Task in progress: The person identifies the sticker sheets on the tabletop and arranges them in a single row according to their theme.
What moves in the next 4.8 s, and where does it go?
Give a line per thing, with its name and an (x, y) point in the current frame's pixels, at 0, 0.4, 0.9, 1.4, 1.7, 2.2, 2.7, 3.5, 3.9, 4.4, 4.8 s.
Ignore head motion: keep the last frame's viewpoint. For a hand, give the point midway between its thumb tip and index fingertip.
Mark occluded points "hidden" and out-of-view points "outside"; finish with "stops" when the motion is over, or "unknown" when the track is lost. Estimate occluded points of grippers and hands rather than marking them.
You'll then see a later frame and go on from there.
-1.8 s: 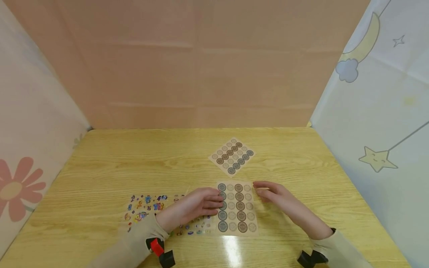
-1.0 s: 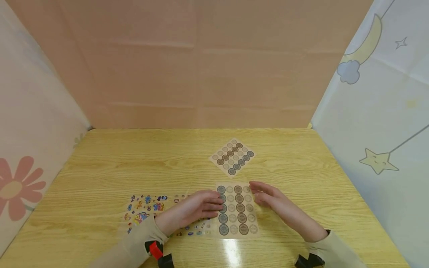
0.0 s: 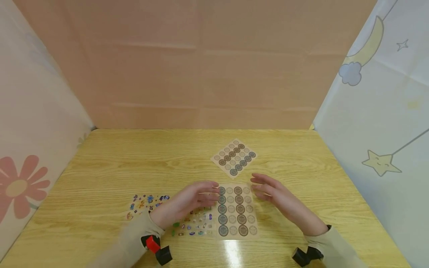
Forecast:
left hand: (218, 187) (216, 160) (218, 142) (221, 137) (224, 138) (224, 140) (228, 137) (226, 140) (225, 139) (224, 140) (222, 140)
right hand: (258, 182) (260, 176) (264, 165) (261, 159) (260, 161) (258, 160) (258, 160) (258, 159) (260, 157) (255, 156) (255, 154)

